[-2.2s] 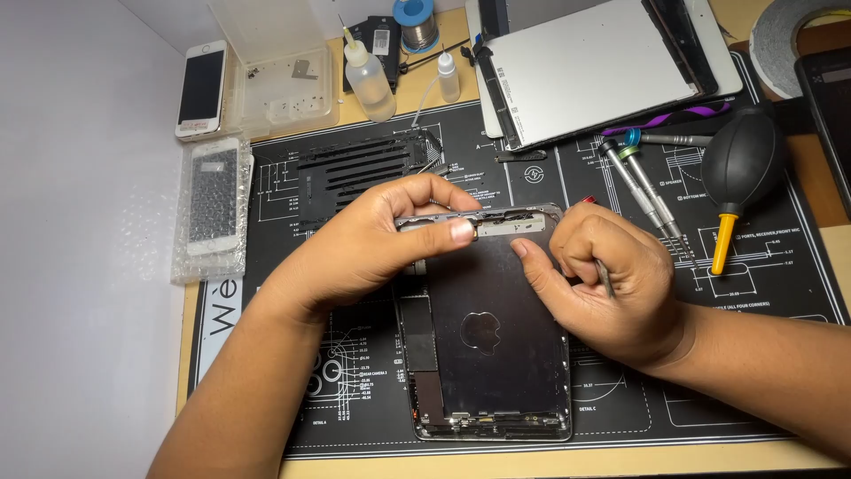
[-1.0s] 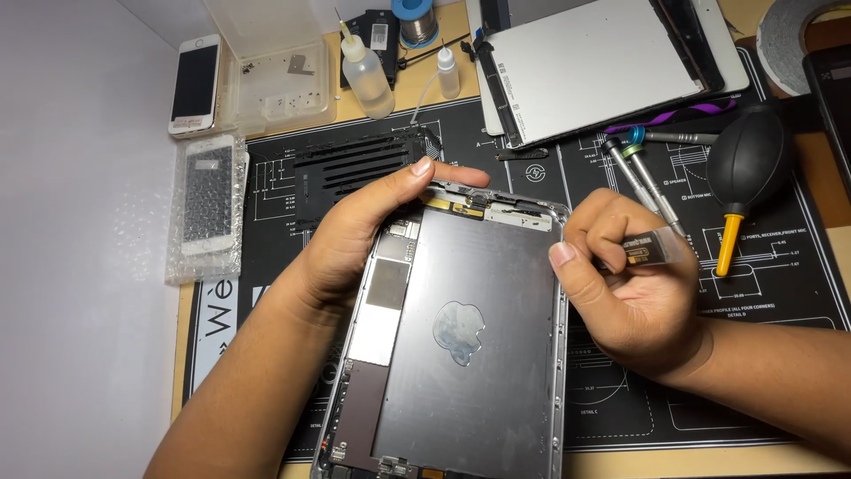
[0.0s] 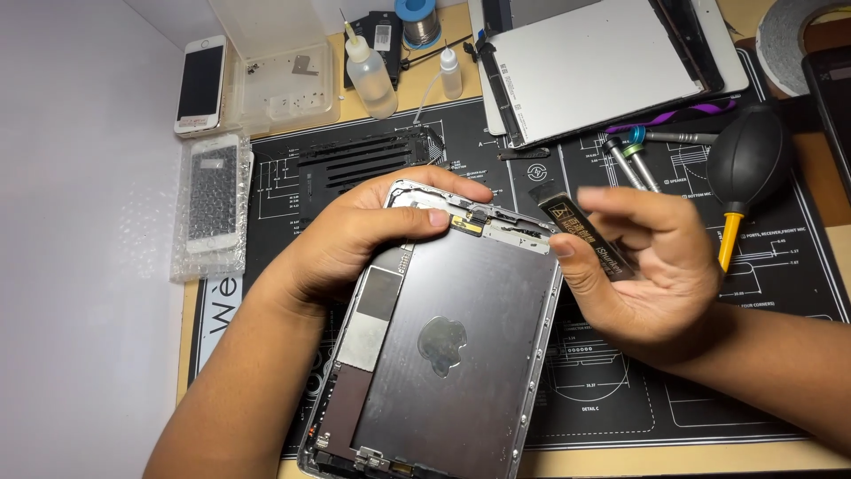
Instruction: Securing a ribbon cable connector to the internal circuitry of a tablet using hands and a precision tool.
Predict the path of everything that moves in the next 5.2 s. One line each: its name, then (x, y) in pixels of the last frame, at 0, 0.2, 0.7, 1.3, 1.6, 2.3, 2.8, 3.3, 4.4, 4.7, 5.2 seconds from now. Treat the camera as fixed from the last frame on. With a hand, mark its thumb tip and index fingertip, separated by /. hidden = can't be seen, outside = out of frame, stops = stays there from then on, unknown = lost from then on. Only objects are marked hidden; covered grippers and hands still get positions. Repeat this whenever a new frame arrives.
gray tablet rear housing: (436, 346) (436, 348) (422, 349) (422, 366) (423, 365) (431, 365) (428, 365) stops
logic board with ribbon cable: (368, 323) (367, 326) (356, 326) (370, 343) (371, 341) (380, 342) stops
flat black pry blade with gold lettering: (582, 234) (580, 241) (638, 212) (640, 158) (621, 187) (635, 211) stops
black precision tweezers: hidden hidden hidden (642, 309) (642, 309) (613, 253) (570, 191) (585, 219) (570, 245) (565, 257) (564, 258)
left hand: (451, 221)/(481, 194) (451, 222)/(482, 199) (444, 233)/(474, 208) (463, 261)/(493, 248) (465, 263)/(495, 251) (469, 260)/(496, 250) (465, 261)/(493, 248) (463, 263)/(491, 254) (457, 261)/(485, 254) stops
right hand: (558, 247)/(602, 196) (553, 248)/(581, 209) (584, 209)/(593, 183) (625, 186)/(635, 154) (627, 216)/(621, 169) (605, 280)/(667, 287) (560, 229)/(599, 243) (541, 253)/(567, 212) (524, 270)/(530, 250) (523, 278)/(527, 258) (524, 280)/(526, 263)

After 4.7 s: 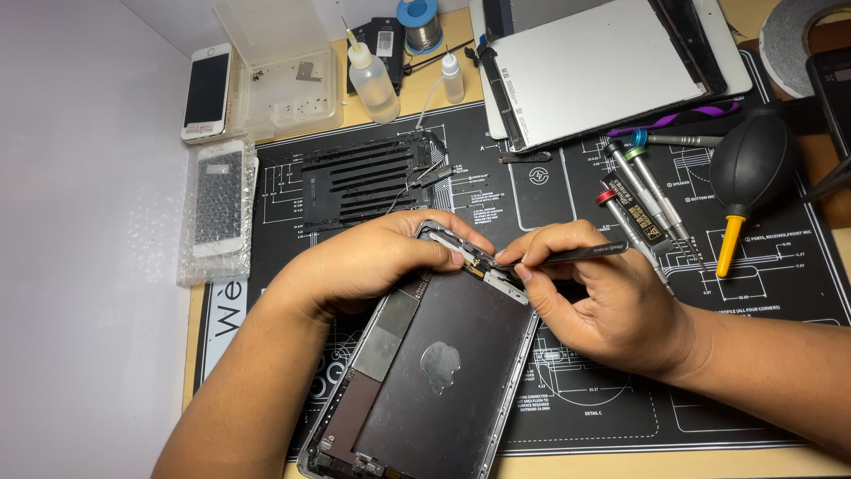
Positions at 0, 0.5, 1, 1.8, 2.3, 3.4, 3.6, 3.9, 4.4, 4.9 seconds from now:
black precision tweezers: (568, 257) (567, 258) (566, 266) (564, 247) (562, 237) (564, 254) (563, 249) (568, 268) (567, 256) (564, 246)
right hand: (526, 278)/(530, 258) (527, 280)/(529, 263) (527, 281)/(527, 270) (522, 270)/(527, 259) (523, 266)/(530, 251) (523, 275)/(526, 266) (524, 272)/(526, 264) (524, 284)/(521, 274) (526, 275)/(527, 267) (526, 270)/(525, 260)

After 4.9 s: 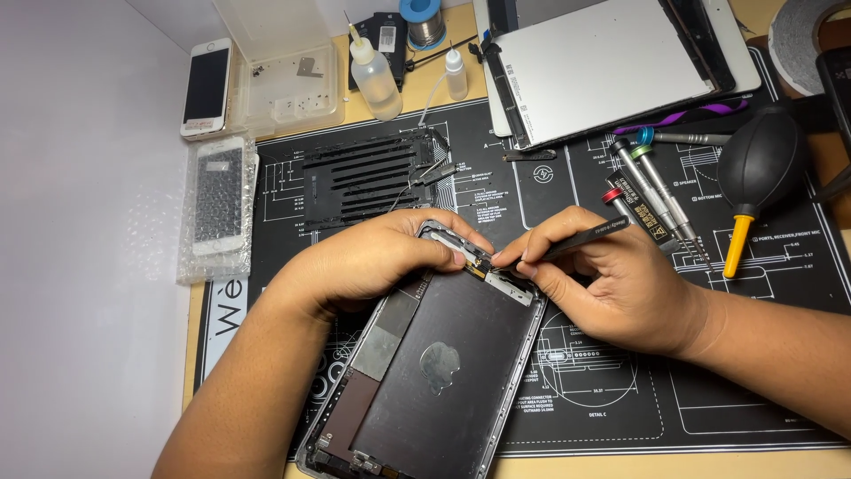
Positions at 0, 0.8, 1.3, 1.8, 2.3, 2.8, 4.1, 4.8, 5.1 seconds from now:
black precision tweezers: (568, 245) (565, 238) (566, 237) (563, 235) (559, 236) (559, 235) (581, 300) (562, 236) (561, 235)
left hand: (462, 261)/(488, 257) (463, 262)/(487, 259) (463, 263)/(487, 262) (463, 268)/(488, 262) (481, 267)/(475, 260) (494, 270)/(473, 260) (488, 267)/(470, 260) stops
right hand: (529, 268)/(528, 258) (525, 266)/(527, 255) (525, 268)/(526, 256) (523, 269)/(526, 253) (523, 268)/(524, 253) (528, 263)/(530, 250) (532, 298)/(520, 290) (530, 265)/(534, 248) (531, 264)/(535, 248)

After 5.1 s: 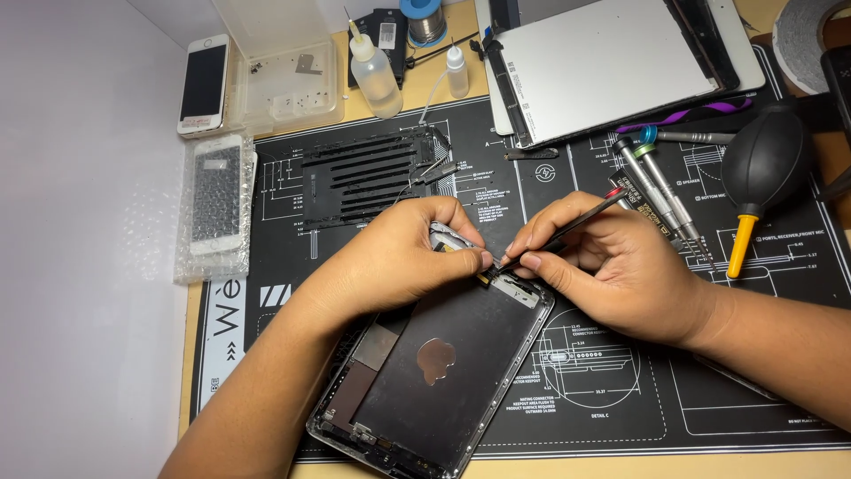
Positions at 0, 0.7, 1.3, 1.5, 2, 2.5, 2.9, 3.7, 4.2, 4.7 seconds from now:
logic board with ribbon cable: (382, 334) (379, 348) (382, 346) (384, 343) (387, 339) (387, 339) (387, 339) (386, 333) (381, 331) (396, 312)
black precision tweezers: (561, 233) (553, 237) (547, 238) (545, 240) (543, 241) (544, 237) (550, 236) stops
left hand: (490, 260)/(475, 257) (440, 261)/(474, 254) (445, 247)/(484, 252) (441, 244)/(479, 253) (481, 310)/(468, 257) (476, 292)/(476, 266) (475, 288)/(487, 263) (448, 266)/(475, 244) (433, 254)/(462, 243) (435, 227)/(468, 215)
right hand: (530, 262)/(534, 246) (524, 265)/(514, 258) (519, 266)/(509, 258) (517, 266)/(507, 259) (515, 266)/(508, 258) (517, 265)/(505, 258) (524, 259)/(514, 251) stops

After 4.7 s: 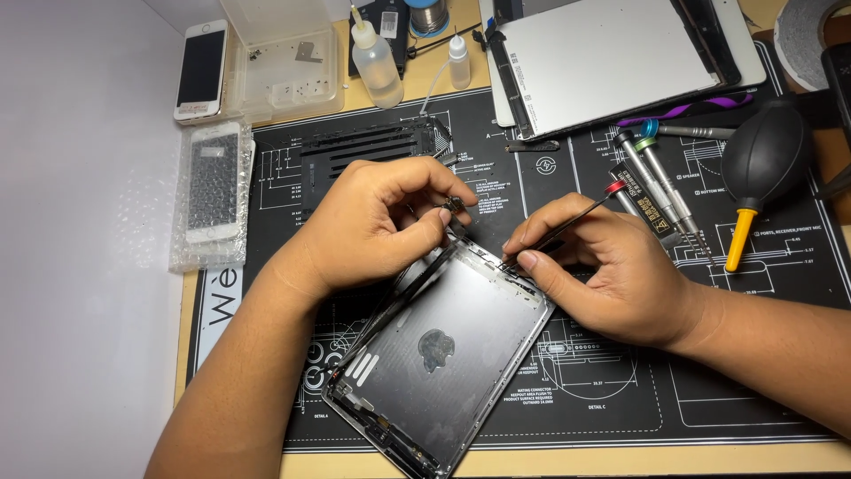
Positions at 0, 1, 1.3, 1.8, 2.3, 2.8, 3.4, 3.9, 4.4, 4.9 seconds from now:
logic board with ribbon cable: (398, 301) (427, 311) (421, 319) (435, 319) (478, 299) (496, 284) (494, 263) (492, 247) (480, 216) (514, 227)
black precision tweezers: (556, 230) (557, 263) (558, 258) (566, 267) (584, 241) (583, 240) (619, 227) (616, 214) (641, 191) (628, 204)
left hand: (438, 217)/(472, 205) (482, 253)/(511, 204) (476, 293)/(495, 260) (490, 288)/(497, 276) (528, 271)/(538, 224) (555, 265)/(526, 213) (551, 252)/(543, 206) (536, 235)/(531, 196) (508, 196)/(501, 162) (511, 220)/(531, 182)
right hand: (525, 257)/(515, 246) (513, 279)/(517, 276) (515, 276)/(523, 275) (525, 292)/(522, 277) (538, 253)/(541, 265) (564, 248)/(564, 276) (575, 252)/(600, 278) (561, 253)/(582, 274) (650, 204)/(557, 195) (564, 224)/(552, 228)

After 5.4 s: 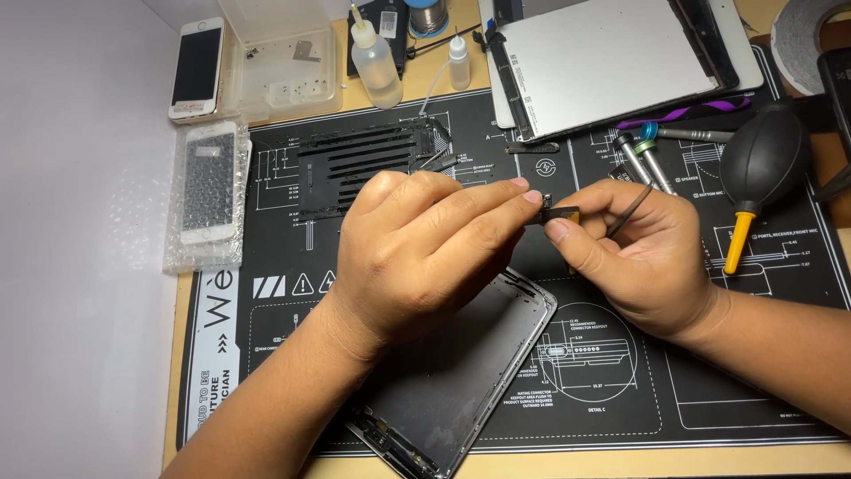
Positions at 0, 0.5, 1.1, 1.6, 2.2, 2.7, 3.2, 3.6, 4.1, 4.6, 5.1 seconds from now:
logic board with ribbon cable: (535, 217) (533, 226) (440, 232) (382, 173) (286, 221) (296, 225) (303, 218) (301, 225) stops
black precision tweezers: (626, 214) (639, 221) (649, 208) (620, 225) (561, 292) (523, 253) (536, 235) (543, 234) (556, 232) stops
left hand: (501, 206)/(528, 195) (501, 215)/(526, 218) (469, 198)/(467, 208) (362, 100)/(335, 85) (300, 149)/(312, 132) (304, 152)/(315, 170) (320, 164)/(314, 150) (328, 182)/(317, 146) (316, 167)/(315, 129) (323, 187)/(329, 152) (322, 185)/(334, 159)
right hand: (556, 227)/(558, 221) (554, 232)/(558, 193) (562, 224)/(603, 217) (552, 238)/(577, 239) (523, 284)/(544, 295) (548, 258)/(535, 242) (559, 248)/(558, 237) (571, 247)/(573, 248) (585, 258)/(598, 279) (584, 250)/(596, 275) (533, 280)/(515, 267)

